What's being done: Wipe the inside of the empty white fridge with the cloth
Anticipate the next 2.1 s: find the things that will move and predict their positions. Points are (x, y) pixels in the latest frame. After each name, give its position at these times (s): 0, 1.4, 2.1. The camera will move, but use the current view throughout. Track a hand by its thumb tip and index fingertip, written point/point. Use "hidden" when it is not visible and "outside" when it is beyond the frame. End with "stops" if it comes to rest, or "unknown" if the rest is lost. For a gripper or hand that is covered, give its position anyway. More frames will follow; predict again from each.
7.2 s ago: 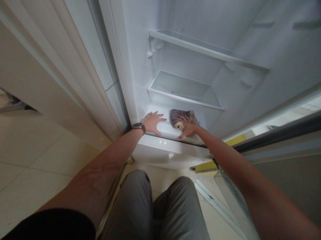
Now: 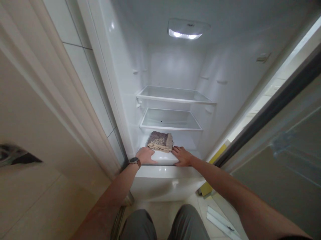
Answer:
brown patterned cloth: (160, 141) (167, 121) (159, 137)
left hand: (157, 162)/(150, 158) (172, 123)/(170, 119) (167, 143)/(165, 135)

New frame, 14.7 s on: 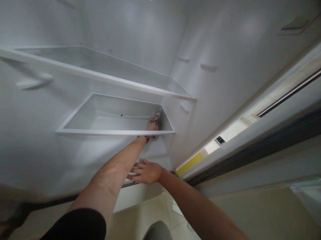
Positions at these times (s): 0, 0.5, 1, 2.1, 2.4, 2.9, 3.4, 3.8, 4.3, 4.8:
brown patterned cloth: hidden (102, 114) (160, 117) (108, 123) (122, 121) (143, 135) (100, 153) (100, 162) (116, 160) (114, 160)
right hand: (135, 185)/(127, 178) (134, 185)/(126, 177) (135, 185)/(128, 178) (135, 186)/(126, 177) (135, 185)/(126, 178) (137, 183)/(128, 176) (138, 182)/(128, 171) (137, 182)/(131, 162) (135, 180)/(137, 155) (135, 180)/(137, 154)

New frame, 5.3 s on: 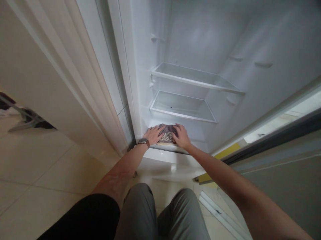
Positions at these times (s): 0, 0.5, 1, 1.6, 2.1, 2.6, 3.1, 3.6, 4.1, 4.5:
brown patterned cloth: (166, 133) (180, 137) (190, 139) (188, 138) (185, 113) (174, 111) (164, 99) (171, 98) (198, 103) (184, 103)
right hand: (171, 134)/(172, 127) (176, 137)/(180, 130) (182, 149)/(189, 135) (191, 133)/(189, 133) (185, 122)/(184, 110) (172, 118)/(169, 108) (158, 104)/(160, 96) (165, 100)/(167, 94) (191, 103)/(195, 100) (175, 105)/(179, 100)

